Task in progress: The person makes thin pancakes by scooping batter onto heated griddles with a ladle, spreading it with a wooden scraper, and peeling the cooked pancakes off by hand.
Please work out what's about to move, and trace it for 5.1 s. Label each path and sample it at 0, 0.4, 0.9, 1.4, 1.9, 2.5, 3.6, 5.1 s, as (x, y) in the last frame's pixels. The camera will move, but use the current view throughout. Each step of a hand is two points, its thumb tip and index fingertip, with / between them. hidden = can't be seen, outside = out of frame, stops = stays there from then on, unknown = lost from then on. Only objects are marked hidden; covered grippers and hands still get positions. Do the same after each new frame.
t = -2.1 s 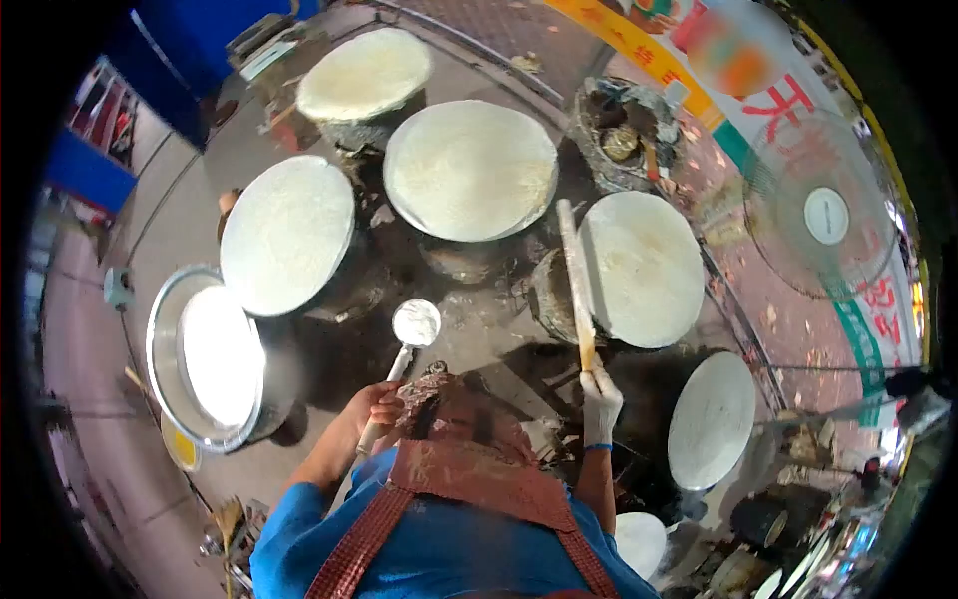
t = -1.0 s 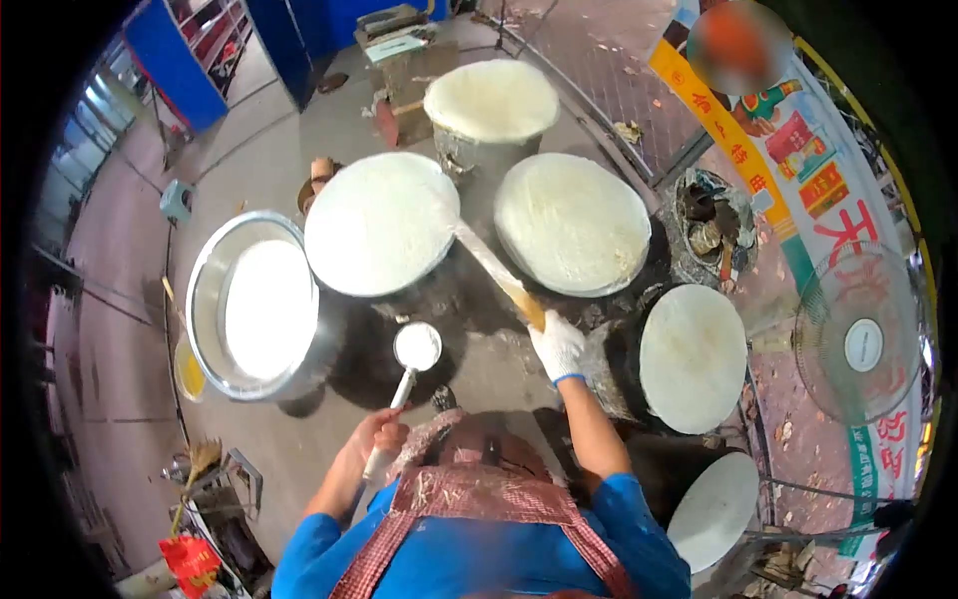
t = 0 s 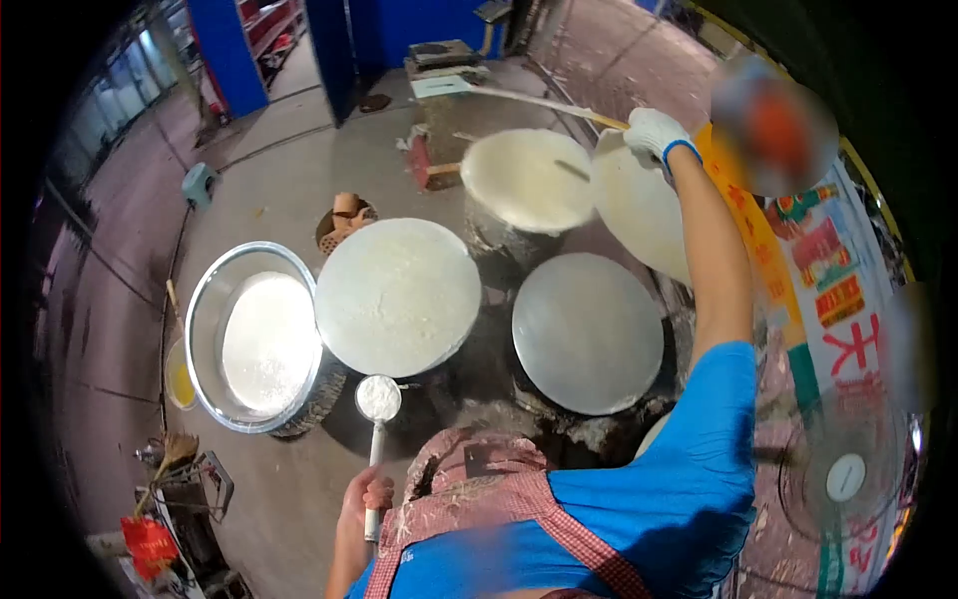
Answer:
metal ladle with white handle: (376, 449) (363, 450) (327, 454) (244, 402) (253, 400) hidden (459, 426) (481, 325)
long wooden scraper: (546, 105) (643, 130) (574, 158) (267, 354) (273, 386) (126, 257) (554, 475) (655, 366)
thin round pancake: (641, 202) (537, 138) (533, 178) stops
left hand: (372, 462)/(367, 483) (365, 471)/(372, 463) (329, 472)/(343, 459) (247, 410)/(248, 410) (253, 396)/(256, 401) (48, 353)/(51, 329) (444, 425)/(456, 438) (431, 363)/(457, 334)
right hand: (636, 139)/(640, 137) (618, 151)/(620, 153) (573, 203)/(591, 213) (290, 341)/(296, 334) (293, 397)/(310, 392) (171, 311)/(173, 291) (557, 549)/(570, 547) (618, 405)/(621, 400)

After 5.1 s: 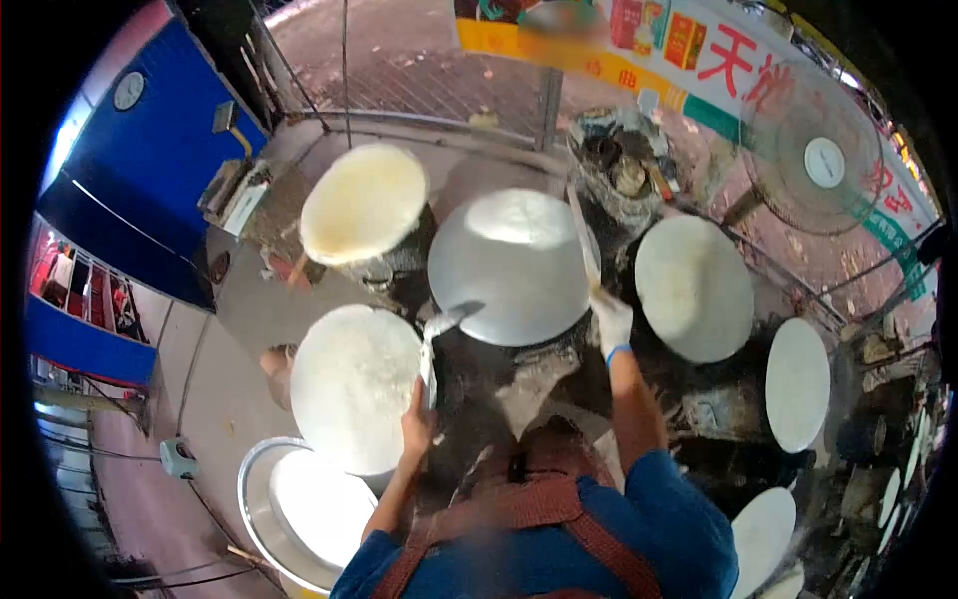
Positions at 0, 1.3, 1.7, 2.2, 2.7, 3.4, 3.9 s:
metal ladle with white handle: (427, 352) (462, 432) (461, 452) (462, 471) (443, 500) (404, 539) (426, 513)
long wooden scraper: (582, 240) (526, 247) (524, 255) (503, 239) (638, 320) (502, 369) (595, 344)
left hand: (425, 414)/(417, 376) (491, 469)/(468, 452) (496, 486)/(464, 470) (503, 505)/(472, 491) (467, 543)/(445, 522) (427, 576)/(423, 571) (446, 557)/(434, 535)
right hand: (585, 298)/(585, 291) (590, 257)/(587, 263) (589, 252)/(590, 258) (565, 232)/(569, 236) (655, 364)/(642, 353) (536, 414)/(544, 405) (601, 359)/(602, 351)

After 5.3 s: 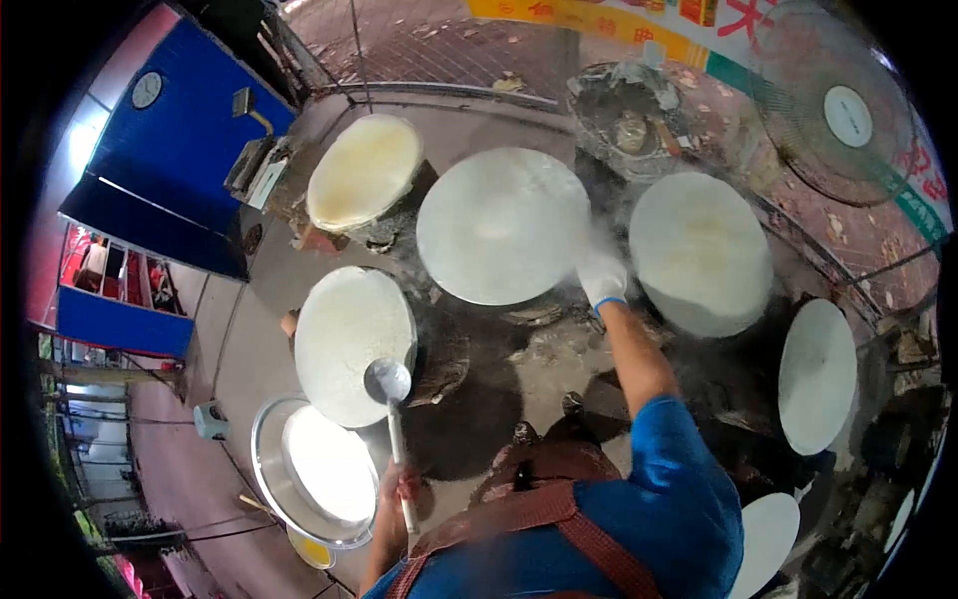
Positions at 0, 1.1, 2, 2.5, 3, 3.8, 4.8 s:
metal ladle with white handle: (395, 431) (440, 385) (518, 418) (549, 408) (497, 439) (375, 497) (352, 506)
long wooden scraper: hidden (519, 314) (697, 255) (672, 136) (663, 141) hidden (302, 247)
thin round pancake: (699, 253) (699, 253) (699, 253) (683, 259) (720, 239) (473, 131) (362, 171)
left hand: (401, 463)/(398, 477) (434, 393)/(445, 391) (501, 439)/(519, 436) (535, 432)/(547, 454) (492, 458)/(507, 442) (379, 510)/(390, 532) (361, 518)/(357, 502)
right hand: (582, 255)/(589, 247) (558, 392)/(573, 379) (740, 337)/(748, 329) (730, 185)/(728, 176) (781, 181)/(773, 165) (418, 57)/(420, 45) (346, 231)/(350, 207)

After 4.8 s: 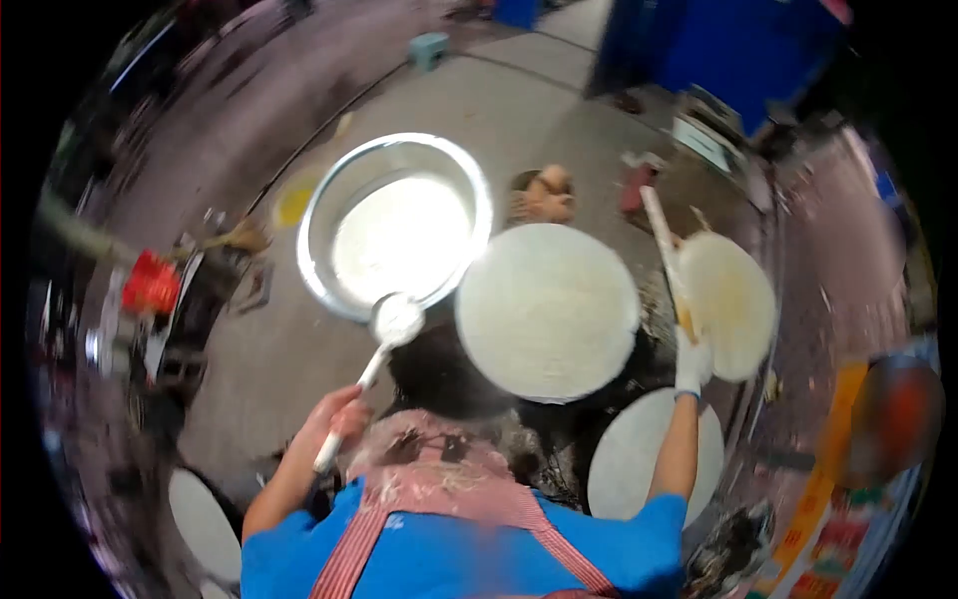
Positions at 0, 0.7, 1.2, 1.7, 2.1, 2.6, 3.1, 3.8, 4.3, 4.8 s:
metal ladle with white handle: (368, 374) (337, 280) (297, 240) (205, 166) (332, 325) outside outside (591, 574) (592, 579) (561, 556)
long wooden scraper: (668, 262) (370, 276) (361, 289) (334, 207) (411, 415) outside outside outside outside outside
left hand: (355, 386)/(376, 383) (340, 281)/(338, 286) (301, 235)/(297, 243) (197, 191)/(213, 177) (298, 333)/(317, 338) outside outside (562, 557)/(592, 569) (557, 563)/(587, 572) (515, 556)/(547, 547)
right hand: (681, 330)/(702, 329) (388, 297)/(406, 300) (360, 339)/(378, 341) (336, 297)/(346, 300) (381, 491)/(394, 485) outside outside outside outside outside

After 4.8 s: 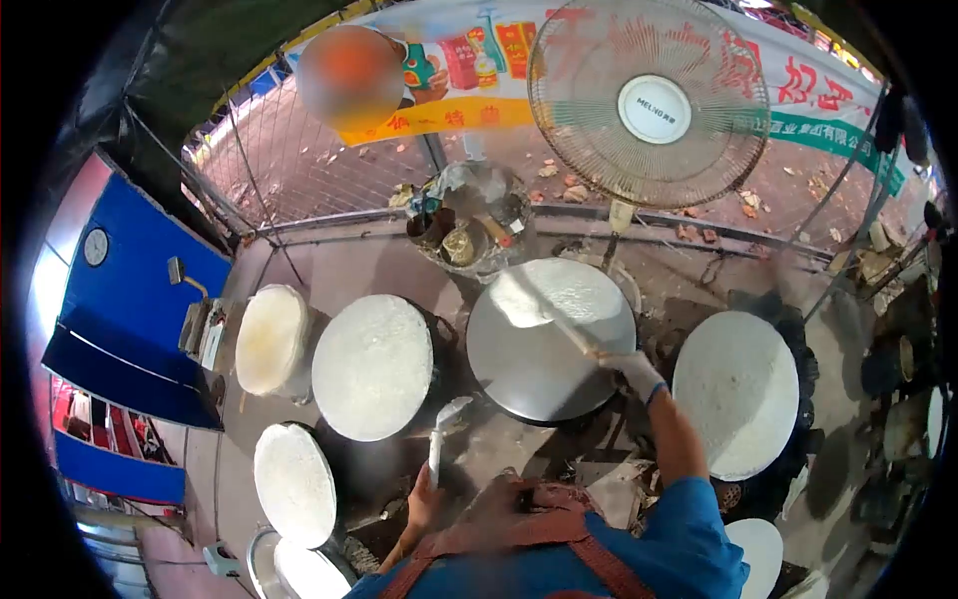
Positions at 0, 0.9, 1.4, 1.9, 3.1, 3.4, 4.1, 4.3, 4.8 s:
metal ladle with white handle: (436, 445) (423, 490) (418, 505) (395, 506) (397, 526) (423, 513) (400, 507) (401, 500) (431, 421)
long wooden scraper: (557, 317) (532, 362) (544, 360) (618, 427) (582, 433) (594, 429) (601, 410) (574, 401) (600, 385)
left hand: (441, 490)/(425, 464) (440, 524)/(429, 507) (437, 540)/(426, 522) (398, 539)/(388, 520) (396, 557)/(397, 547) (422, 547)/(420, 535) (401, 536)/(396, 538) (400, 523)/(390, 532) (435, 439)/(423, 447)
right hand: (610, 362)/(608, 364) (608, 372)/(605, 373) (627, 357)/(615, 352) (687, 483)/(684, 470) (590, 471)/(595, 464) (597, 468)/(603, 462) (601, 439)/(595, 433) (585, 444)/(589, 434) (617, 428)/(623, 420)

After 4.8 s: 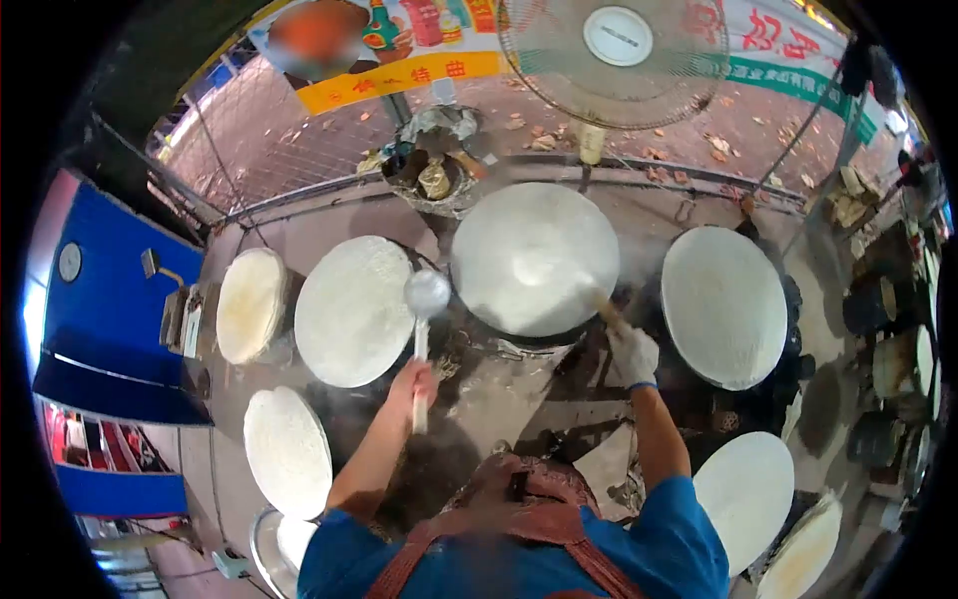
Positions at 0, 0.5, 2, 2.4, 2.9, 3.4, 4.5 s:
metal ladle with white handle: (422, 341) (457, 346) (417, 534) (372, 598) outside outside outside
long wooden scraper: (590, 291) (554, 331) (453, 395) (350, 448) (302, 429) (246, 370) (144, 396)
thin round pancake: (287, 452) (287, 452) (287, 452) (287, 452) (287, 452) (288, 457) (218, 462)
left hand: (427, 362)/(416, 372) (460, 355)/(460, 368) (422, 537)/(423, 553) outside outside outside outside
right hand: (613, 332)/(618, 326) (581, 398)/(587, 387) (526, 444)/(524, 432) (410, 470)/(410, 448) (364, 459)/(372, 447) (291, 403)/(297, 391) (172, 413)/(174, 409)

